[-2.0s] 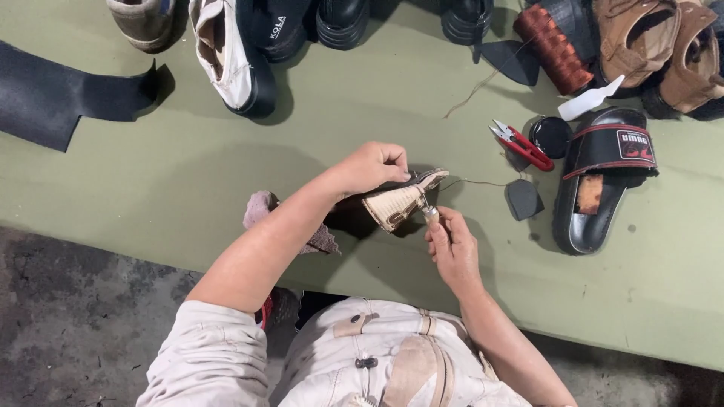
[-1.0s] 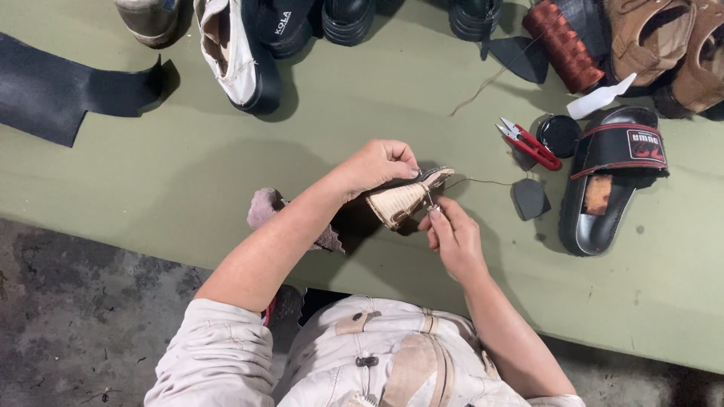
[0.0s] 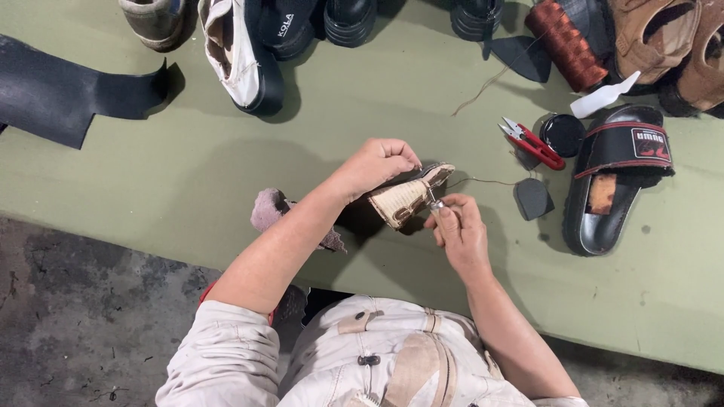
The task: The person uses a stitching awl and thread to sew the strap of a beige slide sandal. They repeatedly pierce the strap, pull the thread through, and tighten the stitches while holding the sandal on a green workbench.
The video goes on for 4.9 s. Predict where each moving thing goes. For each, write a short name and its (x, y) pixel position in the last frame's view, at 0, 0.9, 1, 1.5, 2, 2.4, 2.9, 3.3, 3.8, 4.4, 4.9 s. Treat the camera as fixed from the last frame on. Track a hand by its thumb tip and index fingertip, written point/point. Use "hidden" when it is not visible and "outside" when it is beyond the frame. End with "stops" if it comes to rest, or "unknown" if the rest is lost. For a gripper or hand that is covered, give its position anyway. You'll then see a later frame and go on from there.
beige slide sandal: (390, 198) (389, 198) (389, 198) (389, 199) (387, 204) (387, 203) (382, 195) (383, 194) (371, 202) (369, 205) (372, 212)
wooden-handled stitching awl: (438, 207) (435, 207) (434, 208) (436, 208) (434, 203) (434, 198) (439, 194) (434, 196) (439, 256) (444, 224) (443, 224)
brown stitching thread: (477, 180) (476, 180) (476, 179) (475, 181) (474, 182) (474, 179) (480, 177) (480, 177) (406, 134) (424, 124) (416, 138)
left hand: (411, 166)/(420, 167) (414, 165)/(417, 169) (415, 167)/(417, 167) (417, 170)/(418, 169) (416, 180)/(417, 178) (414, 179)/(417, 174) (429, 200)/(405, 176) (416, 185)/(405, 170) (385, 189)/(380, 174) (399, 200)/(386, 181) (415, 237)/(394, 212)
right hand: (445, 207)/(442, 203) (428, 215)/(440, 205) (427, 215)/(439, 205) (427, 216)/(445, 200) (427, 212)/(433, 199) (429, 189)/(426, 197) (438, 191)/(435, 191) (429, 196)/(434, 193) (433, 258)/(429, 234) (447, 219)/(437, 206) (423, 213)/(418, 209)

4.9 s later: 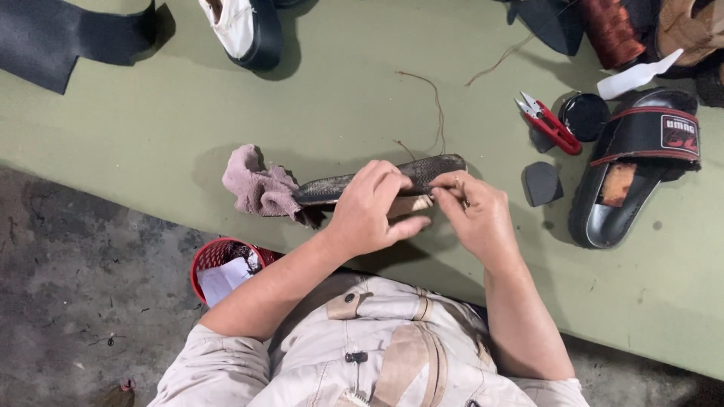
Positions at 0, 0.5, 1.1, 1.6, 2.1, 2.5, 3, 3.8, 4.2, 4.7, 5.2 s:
beige slide sandal: (382, 187) (385, 184) (386, 159) (386, 164) (387, 163) (387, 167) (388, 169) (382, 163) (383, 161) stops
wooden-handled stitching awl: (458, 206) (472, 229) (465, 190) (457, 194) (449, 189) (454, 192) (457, 200) (460, 198) (458, 191) (447, 185) (438, 175)
brown stitching thread: (438, 107) (442, 107) (447, 91) stops
left hand: (428, 217)/(406, 189) (413, 179)/(413, 181) (418, 151)/(407, 134) (417, 150)/(409, 137) (419, 153)/(411, 136) (417, 161)/(414, 148) (422, 169)/(418, 160) (412, 164)/(409, 143) (409, 155)/(408, 135) (415, 154)/(412, 140) (417, 153)/(414, 143)
right hand: (437, 191)/(432, 187) (472, 192)/(479, 180) (470, 197)/(469, 174) (457, 195)/(452, 182) (458, 194)/(450, 180) (451, 198)/(454, 181) (459, 200)/(454, 188) (455, 205)/(457, 189) (455, 198)/(456, 184) (443, 191)/(444, 178) (436, 188)/(440, 170)

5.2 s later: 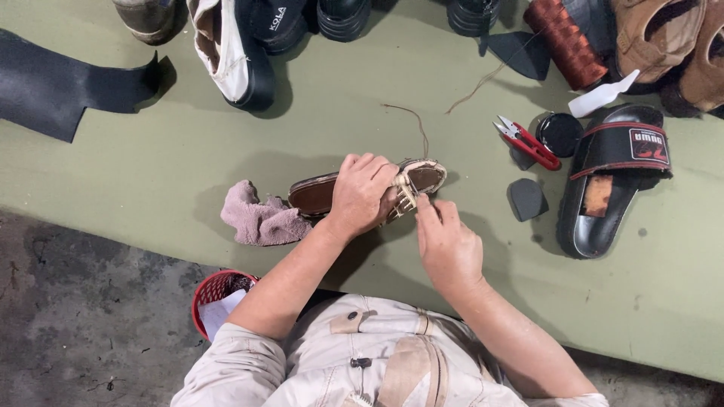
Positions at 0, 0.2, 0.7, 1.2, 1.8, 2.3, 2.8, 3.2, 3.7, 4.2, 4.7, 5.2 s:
beige slide sandal: (369, 190) (369, 188) (366, 187) (365, 187) (366, 188) (366, 194) (383, 185) (399, 201) (406, 237) (412, 233) (422, 235) (424, 236)
wooden-handled stitching awl: (422, 203) (430, 218) (424, 199) (416, 205) (414, 195) (419, 195) (436, 199) (451, 211) (454, 252) (463, 249) (468, 243) (470, 245)
brown stitching thread: (421, 122) (421, 122) (421, 122) (421, 122) (421, 122) (421, 122) (421, 122) (421, 122) (421, 122) (470, 166) (476, 163) (477, 165)
left hand: (399, 185)/(396, 175) (397, 182)/(395, 174) (395, 181)/(390, 175) (391, 178)/(387, 168) (394, 177)/(386, 162) (368, 200)/(364, 144) (369, 247)/(365, 226) (388, 259)/(384, 245) (414, 204)/(454, 191) (441, 202)/(438, 201) (441, 207)/(439, 204) (442, 211)/(440, 210)
right hand: (421, 216)/(423, 199) (434, 207)/(423, 196) (426, 207)/(418, 187) (416, 191)/(408, 183) (414, 179)/(404, 175) (419, 209)/(424, 197) (435, 215)/(438, 197) (453, 224)/(454, 208) (457, 261)/(448, 254) (471, 254)/(458, 257) (470, 250)/(475, 243) (478, 247)/(465, 252)

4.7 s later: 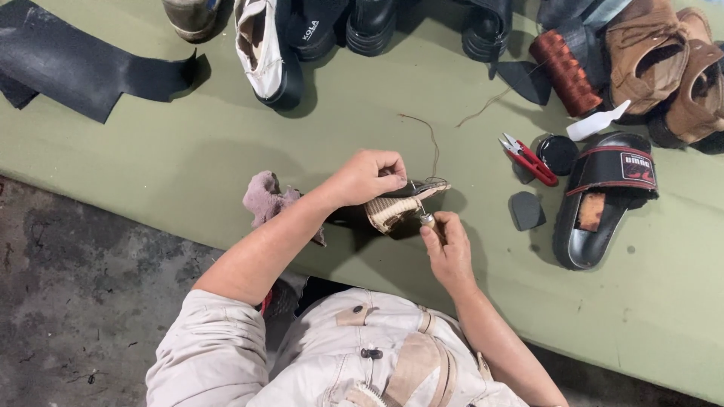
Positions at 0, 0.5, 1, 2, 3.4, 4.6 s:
wooden-handled stitching awl: (428, 222) (429, 223) (427, 224) (426, 224) (425, 222) (421, 236)
left hand: (403, 182)/(401, 180) (403, 186)/(401, 185) (403, 181)/(401, 181) (419, 180)/(417, 180) (402, 183)/(403, 182) (401, 187)/(397, 188)
right hand: (429, 227)/(434, 224) (435, 223)/(425, 230) (440, 223)/(433, 218) (439, 222)/(429, 220) (432, 226)/(426, 214) (424, 194)/(430, 199)

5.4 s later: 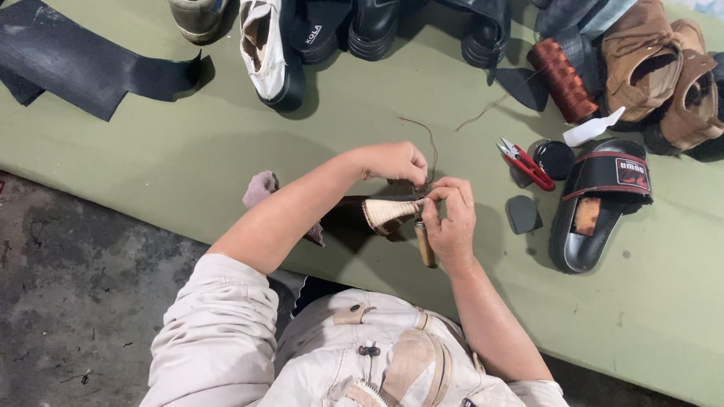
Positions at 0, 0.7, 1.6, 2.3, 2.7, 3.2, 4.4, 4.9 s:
wooden-handled stitching awl: (423, 237) (423, 237) (423, 237) (423, 237) (423, 237) (423, 237) (423, 237) (426, 219)
brown stitching thread: (434, 153) (435, 153) (435, 152) (436, 152) (437, 153) (436, 154) (443, 159) (447, 159)
left hand: (424, 186)/(418, 187) (416, 174)/(411, 175) (414, 176)/(409, 179) (415, 193)/(411, 189) (405, 192)/(403, 193) (406, 190)/(413, 185) (411, 197)/(412, 196) (414, 194)/(411, 192)
right hand: (428, 196)/(432, 201) (430, 194)/(433, 199) (429, 195)/(431, 199) (429, 195)/(433, 199) (432, 192)/(434, 197) (434, 187)/(437, 193) (439, 200)/(447, 202) (423, 210)/(417, 210)

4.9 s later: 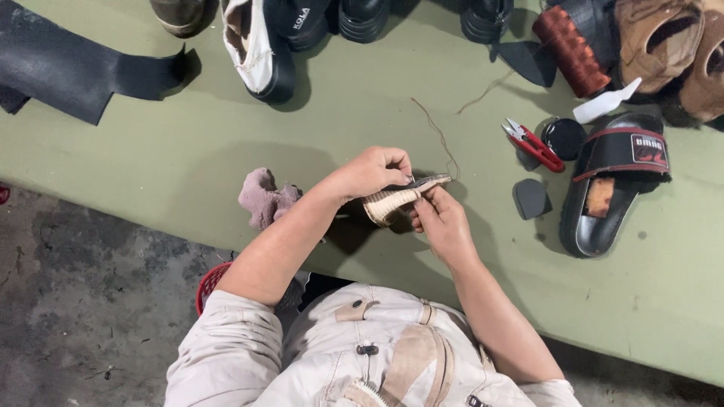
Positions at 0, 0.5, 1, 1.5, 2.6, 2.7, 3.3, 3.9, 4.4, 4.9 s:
beige slide sandal: (385, 201) (384, 200) (375, 193) (371, 184) (375, 190) (373, 191) (375, 186) stops
wooden-handled stitching awl: (423, 209) (423, 205) (421, 192) (413, 186) (420, 230) (423, 228) (426, 192) (443, 169) (437, 177) (448, 179)
brown stitching thread: (445, 144) (446, 142) (441, 135) (441, 135) (441, 135) (441, 135) (441, 130) stops
left hand: (410, 183)/(407, 181) (405, 180)/(401, 181) (405, 182)/(398, 169) (399, 159)/(394, 156) (401, 169)/(399, 153) (400, 169)/(398, 151) (398, 164)/(399, 149) (397, 164)/(399, 149) (399, 163)/(400, 146) (394, 169)/(397, 147)
right hand: (420, 198)/(414, 199) (418, 195)/(414, 186) (415, 190)/(408, 189) (417, 189)/(417, 177) (416, 204)/(412, 182) (418, 203)/(415, 191) (425, 191)/(421, 186) (437, 172)/(434, 169) (436, 178)/(430, 177) (438, 182)/(437, 178)

